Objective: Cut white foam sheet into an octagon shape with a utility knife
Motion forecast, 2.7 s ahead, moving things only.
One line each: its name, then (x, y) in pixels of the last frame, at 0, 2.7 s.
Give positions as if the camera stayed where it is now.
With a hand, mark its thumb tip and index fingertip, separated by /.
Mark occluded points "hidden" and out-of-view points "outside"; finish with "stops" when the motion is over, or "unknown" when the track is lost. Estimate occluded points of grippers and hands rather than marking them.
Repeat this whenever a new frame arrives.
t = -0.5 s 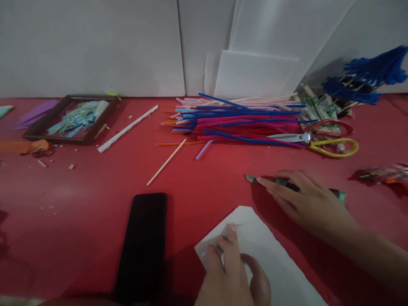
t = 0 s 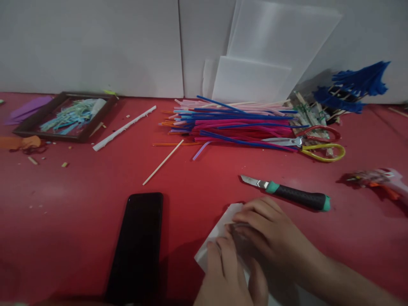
white foam sheet: (255, 265) (278, 252)
right hand: (240, 222)/(233, 226) (245, 222)/(236, 236)

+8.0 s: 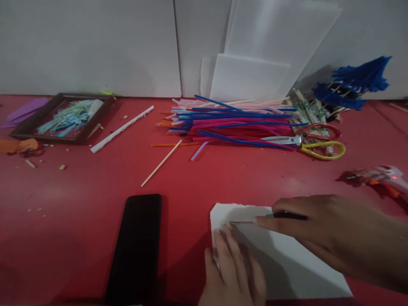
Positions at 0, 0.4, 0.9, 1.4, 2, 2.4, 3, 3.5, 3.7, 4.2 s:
utility knife with black and green handle: (280, 216) (284, 216) (284, 205) (250, 176) (253, 182) stops
white foam sheet: (277, 252) (278, 253) (277, 253) (276, 250) (274, 240) (272, 245) (271, 252) (268, 249) stops
short wooden toothpick piece: (228, 224) (229, 223) (231, 224) (229, 224) (244, 218) (256, 213) (255, 225) (255, 236) (255, 234) (261, 177)
left hand: (249, 267)/(245, 251) (250, 267)/(245, 251) (249, 269)/(246, 251) (248, 264)/(245, 249) (272, 285)/(246, 249) (217, 243)/(225, 221) (227, 270)/(227, 264) (229, 300)/(226, 226) (231, 303)/(232, 232) outside/(231, 237)
right hand: (291, 220)/(254, 225) (298, 222)/(258, 225) (293, 213)/(258, 212) (258, 184)/(229, 173) (244, 226)/(230, 227) (257, 223)/(242, 224) (253, 237)/(246, 242) (266, 234)/(256, 235) (265, 230)/(262, 237) (266, 178)/(267, 183)

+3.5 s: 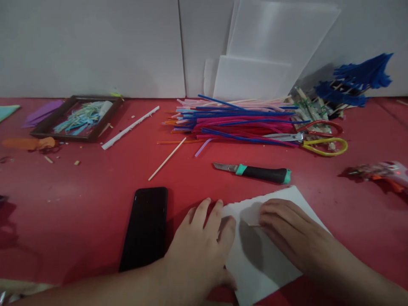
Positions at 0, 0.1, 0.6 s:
short wooden toothpick piece: (256, 226) (256, 225) (262, 172)
left hand: (231, 287)/(228, 218) (233, 290)/(234, 224) (249, 297)/(233, 228)
right hand: (266, 224)/(257, 226) (265, 221)/(263, 228) (267, 172)/(268, 178)

